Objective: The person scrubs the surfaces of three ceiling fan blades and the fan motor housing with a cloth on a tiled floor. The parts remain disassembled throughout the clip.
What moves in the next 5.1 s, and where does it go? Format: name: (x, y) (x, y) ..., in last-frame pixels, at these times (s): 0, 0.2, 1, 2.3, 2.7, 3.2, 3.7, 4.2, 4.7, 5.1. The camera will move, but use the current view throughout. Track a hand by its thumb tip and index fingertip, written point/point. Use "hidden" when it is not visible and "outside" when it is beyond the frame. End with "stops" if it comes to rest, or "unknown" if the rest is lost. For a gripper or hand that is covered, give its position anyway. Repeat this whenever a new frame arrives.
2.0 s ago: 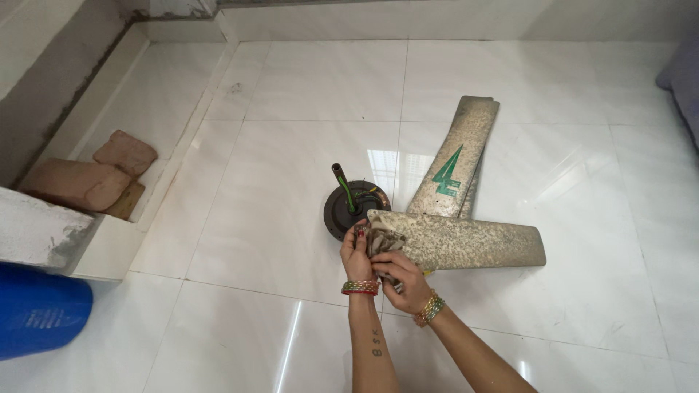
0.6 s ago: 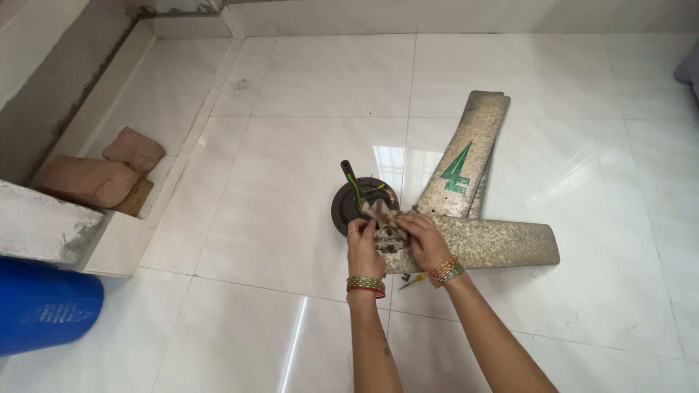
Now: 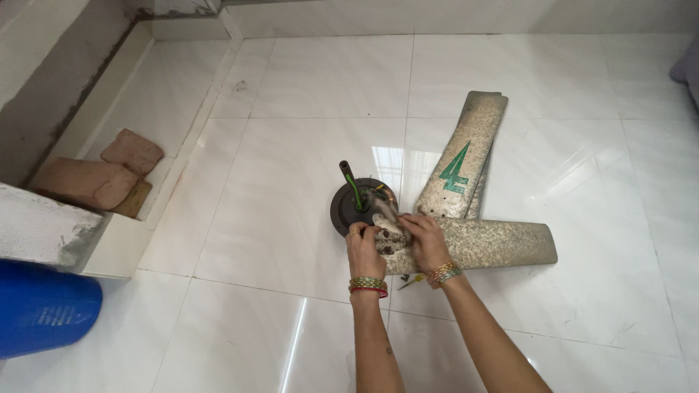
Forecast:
mottled beige fan blade with metal bracket: (463, 243) (463, 244) (462, 248) (460, 254) (460, 254) (458, 252) (455, 250) (454, 254) (453, 253) (448, 254)
brown striped cloth: (393, 215) (432, 218) (418, 228) (402, 234) (407, 240) (454, 237) (457, 250) (462, 245) (460, 244) (444, 283)
left hand: (370, 254)/(377, 229) (373, 256)/(379, 228) (368, 258)/(375, 234) (360, 269)/(365, 246) (367, 273)/(363, 244) (390, 270)/(376, 238) (415, 277)/(422, 232) (413, 266)/(435, 229) (417, 278)/(438, 231) (417, 291)/(433, 232)
right hand: (412, 233)/(399, 221) (434, 233)/(427, 216) (420, 252)/(410, 234) (412, 266)/(393, 244) (417, 274)/(397, 249) (446, 261)/(440, 239) (457, 263)/(455, 244) (453, 258)/(454, 236) (463, 262)/(456, 238) (448, 286)/(445, 284)

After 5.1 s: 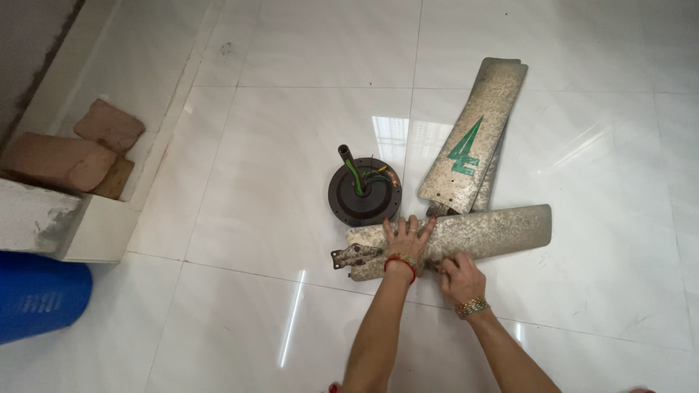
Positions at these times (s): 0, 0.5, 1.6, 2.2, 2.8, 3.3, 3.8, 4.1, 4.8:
mottled beige fan blade with metal bracket: (448, 238) (429, 238) (422, 253) (417, 250) (415, 254) (415, 252) (414, 252) (413, 254) (421, 253)
brown striped cloth: (443, 266) (426, 280) (446, 238) (461, 235) (474, 233) (505, 225) (503, 238) (467, 255) (460, 258)
left hand: (415, 275)/(433, 216) (402, 277)/(415, 213) (385, 267)/(399, 233) (419, 277)/(411, 233) (417, 277)/(411, 230) (421, 280)/(411, 230) (419, 280)/(409, 231) (419, 280)/(409, 231) (424, 273)/(405, 241)
right hand: (447, 270)/(444, 268) (434, 283)/(426, 277) (448, 258)/(438, 234) (455, 246)/(454, 228) (461, 241)/(464, 219) (497, 245)/(510, 216) (488, 253)/(500, 224) (448, 258)/(449, 225) (448, 262)/(447, 231)

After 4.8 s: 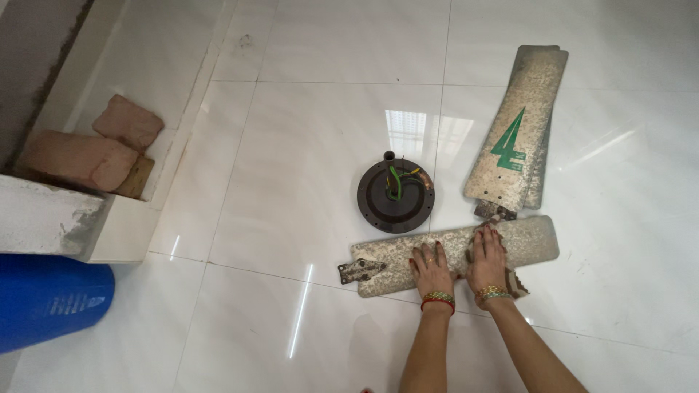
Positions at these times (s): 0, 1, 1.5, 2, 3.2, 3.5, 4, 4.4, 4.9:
brown striped cloth: (494, 260) (447, 254) (398, 251) (412, 246) (422, 253) (418, 256) (480, 257) (550, 253) (546, 257)
left hand: (456, 275)/(436, 242) (425, 277)/(395, 250) (410, 276)/(357, 273) (419, 282)/(360, 271) (395, 285)/(363, 270) (397, 283)/(363, 270) (445, 267)/(435, 240) (459, 274)/(442, 241) (459, 274)/(440, 245)
right hand: (480, 263)/(479, 232) (425, 272)/(413, 250) (379, 273)/(366, 256) (404, 274)/(381, 257) (406, 275)/(384, 255) (396, 272)/(380, 250) (454, 265)/(445, 242) (526, 257)/(527, 224) (522, 262)/(525, 229)

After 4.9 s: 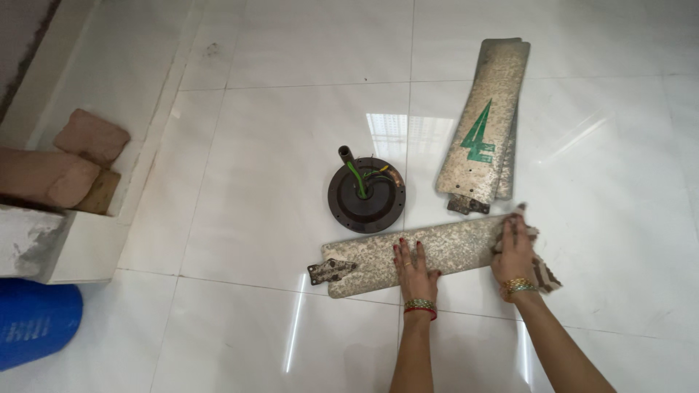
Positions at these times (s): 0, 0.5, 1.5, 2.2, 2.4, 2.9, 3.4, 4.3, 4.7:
mottled beige fan blade with metal bracket: (424, 253) (438, 255) (436, 255) (436, 254) (429, 259) (427, 257) (430, 256) (438, 256) (438, 257)
brown striped cloth: (524, 249) (442, 255) (387, 263) (430, 252) (462, 252) (540, 248) (529, 252) (435, 256) (365, 251)
left hand: (439, 271)/(419, 242) (391, 280)/(340, 278) (349, 288)/(333, 277) (402, 272)/(384, 247) (421, 275)/(407, 243) (439, 273)/(427, 246) (441, 272)/(429, 247) (397, 281)/(348, 273) (395, 285)/(348, 274)
right hand: (501, 255)/(503, 222) (428, 271)/(403, 248) (383, 293)/(368, 290) (406, 275)/(397, 251) (434, 269)/(428, 241) (522, 251)/(521, 218) (510, 257)/(512, 225) (411, 272)/(397, 247) (356, 272)/(338, 259)

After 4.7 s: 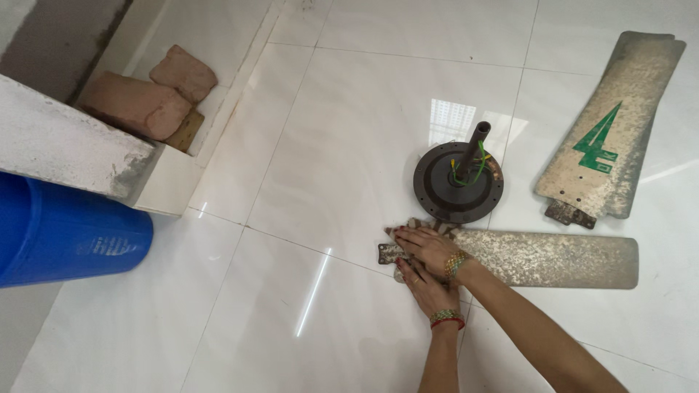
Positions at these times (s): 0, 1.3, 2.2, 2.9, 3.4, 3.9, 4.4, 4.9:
mottled beige fan blade with metal bracket: (512, 259) (514, 258) (497, 257) stops
brown striped cloth: (428, 237) (505, 262) (571, 264) (538, 264) (593, 257) (611, 252) (609, 256) (565, 251)
left hand: (455, 277)/(408, 256) (451, 276)/(428, 251) (514, 273)/(500, 244) (510, 273)/(502, 244) (519, 275)/(503, 245) (516, 275)/(501, 246) stops
right hand: (415, 256)/(398, 239) (465, 276)/(466, 244) (540, 275)/(526, 246) (527, 266)/(518, 247) (572, 276)/(583, 243) (594, 258)/(609, 240) (587, 265)/(599, 245) (551, 268)/(556, 246)

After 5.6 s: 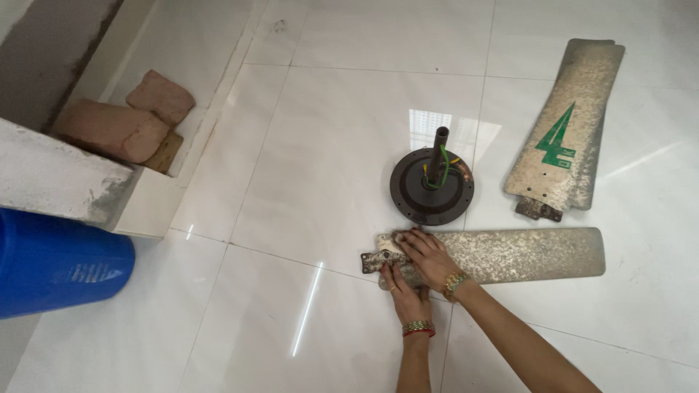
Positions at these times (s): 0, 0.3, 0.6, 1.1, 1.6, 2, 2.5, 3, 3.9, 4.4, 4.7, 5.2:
brown striped cloth: (413, 245) (411, 246) (447, 259) (401, 263) (427, 271) (424, 269) (417, 243) (528, 246) (545, 251) (509, 252) (576, 244) (578, 246)
left hand: (426, 285)/(394, 264) (425, 285)/(390, 263) (401, 291)/(378, 265) (401, 294)/(374, 268) (394, 295)/(378, 266) (388, 286)/(378, 265) (431, 271)/(405, 252) (481, 280)/(468, 250) (489, 283)/(485, 234) stops
right hand: (414, 262)/(402, 241) (413, 267)/(397, 247) (449, 273)/(434, 257) (405, 280)/(392, 267) (430, 291)/(417, 279) (431, 289)/(414, 277) (413, 263)/(405, 242) (516, 259)/(517, 238) (537, 265)/(532, 245) (511, 267)/(504, 247) (565, 256)/(572, 234) (564, 257)/(567, 235)

